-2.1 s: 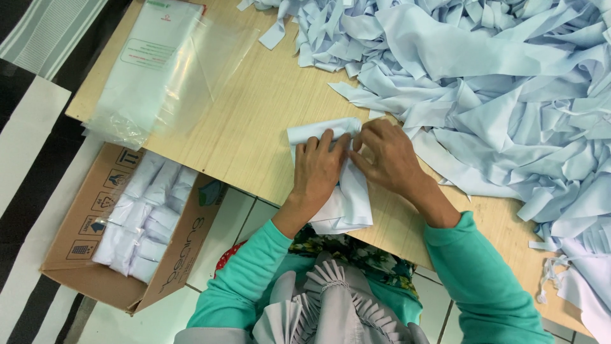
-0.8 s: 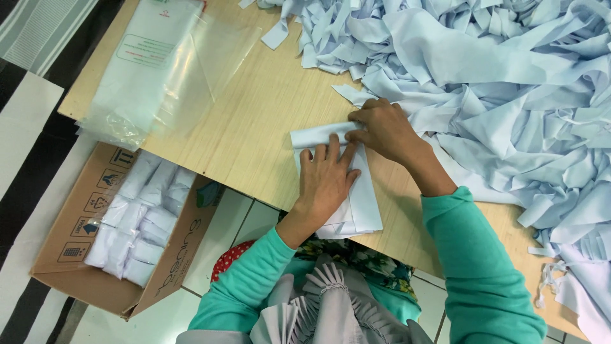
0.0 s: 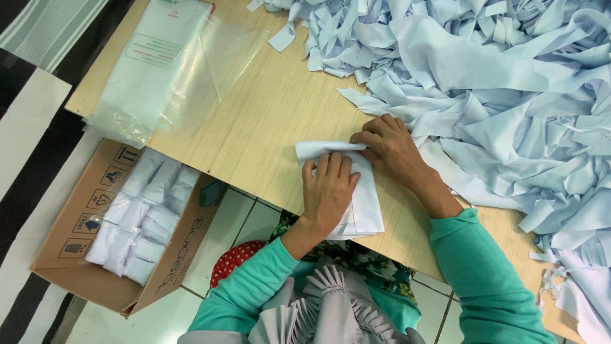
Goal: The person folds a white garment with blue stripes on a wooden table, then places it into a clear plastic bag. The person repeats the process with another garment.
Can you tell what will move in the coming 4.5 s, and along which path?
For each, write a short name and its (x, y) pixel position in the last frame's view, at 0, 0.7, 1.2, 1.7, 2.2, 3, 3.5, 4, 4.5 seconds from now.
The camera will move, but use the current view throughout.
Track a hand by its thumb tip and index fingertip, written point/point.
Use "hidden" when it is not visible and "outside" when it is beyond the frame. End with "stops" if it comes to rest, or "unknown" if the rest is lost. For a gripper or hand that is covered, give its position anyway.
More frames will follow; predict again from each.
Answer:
left hand: (362, 172)/(348, 161) (357, 184)/(349, 168) (335, 166)/(338, 155) (318, 160)/(321, 154) (320, 168)/(317, 146) (315, 169)/(316, 166) (309, 178)/(317, 179) (310, 187)/(320, 180) (351, 185)/(361, 165)
right hand: (359, 148)/(357, 140) (368, 155)/(355, 155) (364, 163)/(356, 156) (362, 166)/(358, 161) (360, 161)/(362, 139) (367, 165)/(362, 157) (374, 176)/(365, 172) (375, 181)/(364, 174) (382, 182)/(369, 168)

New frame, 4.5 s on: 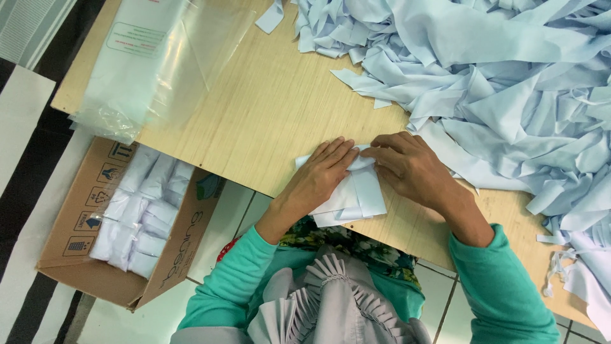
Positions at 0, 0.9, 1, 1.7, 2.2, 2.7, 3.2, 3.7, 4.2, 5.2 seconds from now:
left hand: (348, 171)/(358, 150) (355, 202)/(366, 155) (358, 201)/(366, 157) (364, 197)/(365, 158) (365, 197)/(365, 149) (363, 197)/(366, 151) (364, 197)/(367, 153) (364, 198)/(364, 154) (326, 178)/(324, 152) (345, 210)/(352, 207)
right hand: (380, 167)/(366, 153) (376, 215)/(371, 209) (373, 217)/(370, 212) (380, 209)/(374, 199) (368, 160)/(378, 156) (374, 157)/(375, 159) (371, 161)/(375, 157) (365, 166)/(365, 146) (367, 169)/(365, 151) (374, 174)/(363, 166)

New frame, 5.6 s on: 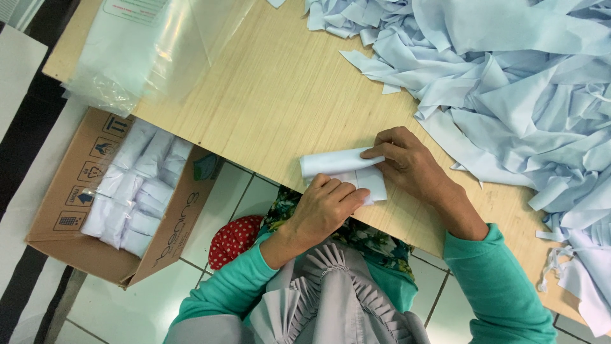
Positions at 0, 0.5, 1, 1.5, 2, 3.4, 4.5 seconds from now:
white garment with blue stripe: (344, 176) (343, 173) (342, 174) (343, 176) (343, 176) (345, 187) (348, 194)
left hand: (361, 198)/(365, 194) (361, 195)/(356, 196) (363, 199)/(359, 200) (358, 204)/(362, 198) (358, 228)/(361, 197) (350, 223)/(359, 199) (338, 210)/(359, 198)
right hand: (376, 161)/(366, 153) (376, 160)/(366, 154) (379, 162)/(365, 161) (370, 175)/(367, 169) (365, 169)/(365, 150) (376, 194)/(367, 187) (380, 194)/(382, 174)

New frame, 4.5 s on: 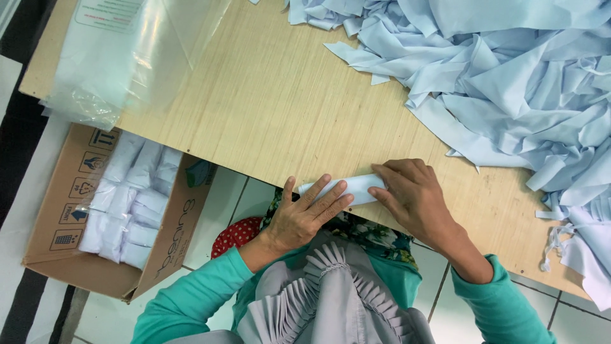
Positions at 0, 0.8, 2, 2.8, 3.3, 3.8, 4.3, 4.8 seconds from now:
white garment with blue stripe: (341, 192) (342, 191) (341, 191) (339, 193) (346, 197) (327, 147) (227, 109) (175, 99)
clear plastic bag: (178, 52) (178, 52) (178, 52) (178, 52) (178, 52) (178, 52) (178, 52) (177, 39)
left hand: (332, 209)/(351, 196) (366, 219)/(373, 189) (362, 217)/(380, 198) (350, 214)/(363, 192) (330, 204)/(327, 189) (306, 148)/(306, 130) (210, 118)/(185, 89) (128, 105)/(115, 91)
right hand: (373, 189)/(374, 168) (379, 203)/(387, 192) (386, 190)/(392, 189) (368, 193)/(370, 180) (371, 198)/(372, 184) (347, 153)/(349, 141) (250, 98)/(242, 84) (189, 82)/(167, 61)

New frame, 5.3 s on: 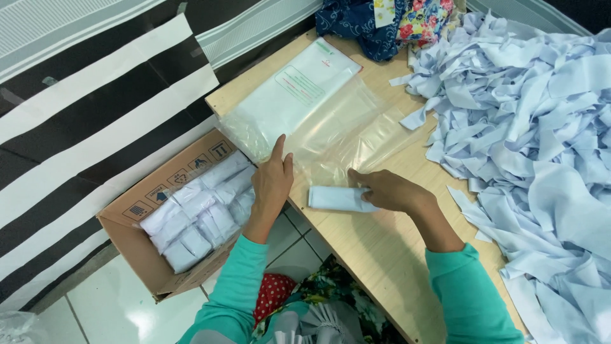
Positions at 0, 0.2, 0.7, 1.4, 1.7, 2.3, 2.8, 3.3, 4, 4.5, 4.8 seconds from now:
white garment with blue stripe: (344, 199) (365, 227) (394, 272) (475, 308) (477, 311) (475, 312) (475, 309) (476, 309) (477, 310) (469, 298) (458, 278)
clear plastic bag: (361, 151) (384, 172) (372, 183) (368, 217) (363, 219) (368, 220) (381, 222) (384, 225) (387, 226) (392, 232) (393, 235)
left hand: (288, 157)/(281, 138) (331, 163)/(336, 149) (417, 202)/(416, 172) (383, 237)/(392, 239) (420, 267)/(425, 252) (424, 249)/(426, 249) (441, 259)/(442, 260) (442, 256)/(443, 258) (448, 259)/(448, 262) (461, 292)/(472, 275) (461, 318)/(483, 283)
right hand: (369, 196)/(356, 176) (392, 226)/(382, 208) (422, 275)/(405, 249) (505, 331)/(495, 310) (507, 337)/(497, 313) (506, 337)/(496, 313) (503, 332)/(500, 312) (503, 331)/(500, 313) (508, 333)/(502, 314) (491, 316)/(485, 296) (479, 299)/(483, 286)

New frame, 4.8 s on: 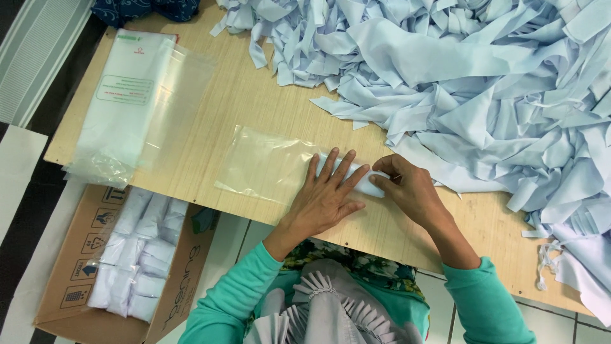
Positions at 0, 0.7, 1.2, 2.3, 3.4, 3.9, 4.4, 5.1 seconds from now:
white garment with blue stripe: (350, 175) (330, 167) (298, 160) (260, 154) (239, 151) (245, 136) (245, 132) (225, 127)
clear plastic bag: (291, 173) (290, 174) (287, 175) (282, 170) (271, 168) (277, 156) (273, 155) (243, 142)
left hand: (365, 206)/(368, 167) (364, 210)/(363, 164) (351, 200)/(354, 167) (295, 176)/(281, 143) (300, 179)/(288, 145) (304, 175)/(290, 141) (303, 169)/(283, 134) (318, 153)/(309, 117)
right hand: (375, 181)/(375, 168) (370, 171)/(356, 149) (342, 160)/(328, 151) (304, 158)/(295, 146) (317, 137)/(304, 135) (341, 142)/(326, 126) (321, 188)/(331, 175) (563, 220)/(567, 216)

